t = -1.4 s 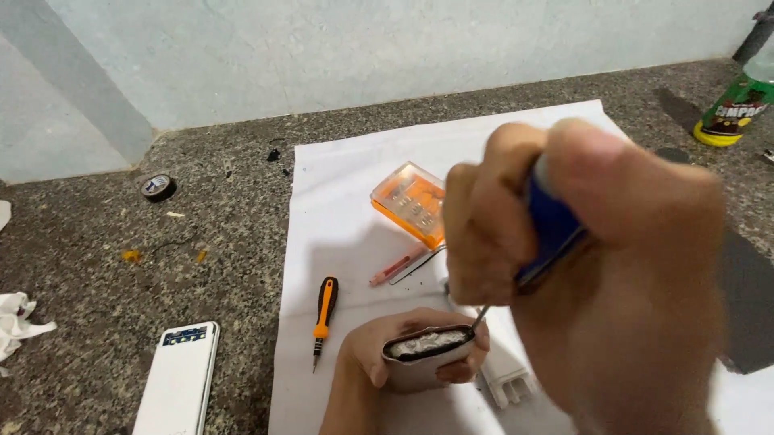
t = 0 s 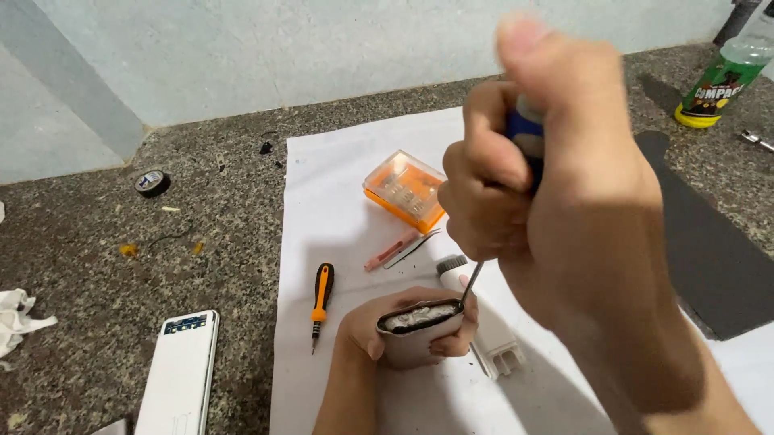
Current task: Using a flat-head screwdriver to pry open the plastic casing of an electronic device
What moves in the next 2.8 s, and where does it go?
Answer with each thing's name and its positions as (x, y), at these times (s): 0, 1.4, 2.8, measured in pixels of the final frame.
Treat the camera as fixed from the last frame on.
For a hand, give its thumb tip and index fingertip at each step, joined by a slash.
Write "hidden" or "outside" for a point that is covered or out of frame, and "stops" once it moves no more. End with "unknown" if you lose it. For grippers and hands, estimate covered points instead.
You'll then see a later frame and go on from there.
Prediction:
blue-handled screwdriver: (524, 155) (498, 212) (525, 201)
left hand: (373, 354)/(473, 318) (378, 349)/(466, 295) (375, 351)/(468, 297)
right hand: (512, 37)/(533, 169) (490, 84)/(467, 136) (582, 128)/(523, 132)

